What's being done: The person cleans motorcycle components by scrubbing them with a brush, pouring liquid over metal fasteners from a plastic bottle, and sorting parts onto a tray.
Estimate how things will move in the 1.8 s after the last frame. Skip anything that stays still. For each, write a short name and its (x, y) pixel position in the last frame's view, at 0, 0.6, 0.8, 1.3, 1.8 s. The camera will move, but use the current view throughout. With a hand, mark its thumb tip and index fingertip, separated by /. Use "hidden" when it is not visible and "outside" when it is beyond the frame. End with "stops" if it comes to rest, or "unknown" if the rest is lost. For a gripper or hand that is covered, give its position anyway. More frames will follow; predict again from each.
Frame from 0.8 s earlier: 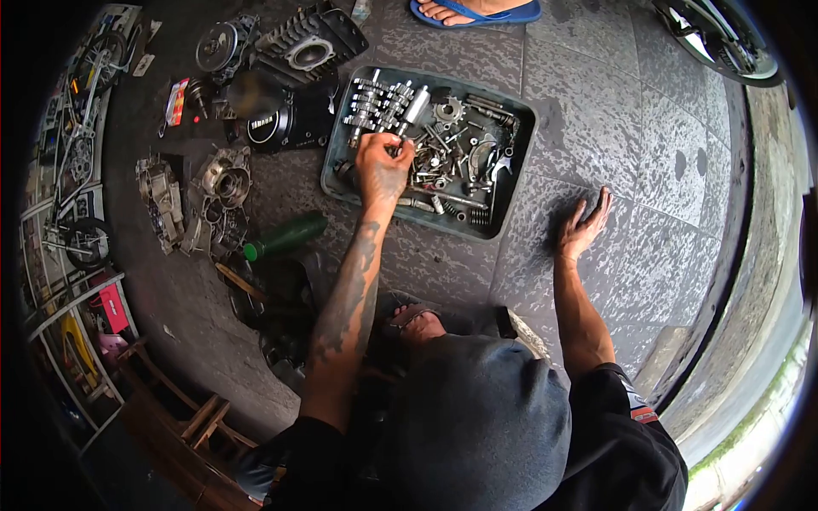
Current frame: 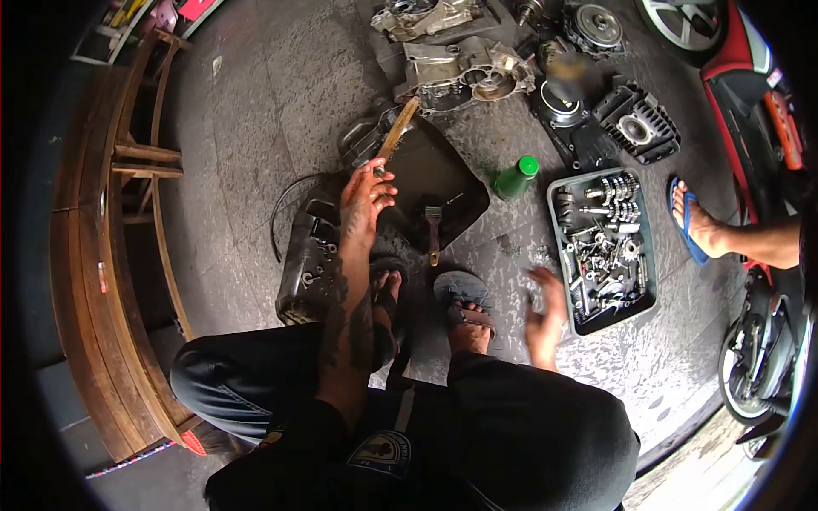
small metal engine part: (380, 170) (385, 172) (398, 175) stops
paintbrush with reddish handle: (433, 233) (432, 226) (430, 178) (428, 187) (440, 185)
left hand: (372, 166)/(384, 161) (363, 167)/(391, 162) (378, 167)/(402, 164) (383, 172)/(403, 165) (397, 175)/(396, 170)
right hand: (531, 301)/(536, 278) (430, 227)/(426, 212) (430, 179)/(429, 175) (428, 179)/(429, 178) (430, 184)/(434, 181)

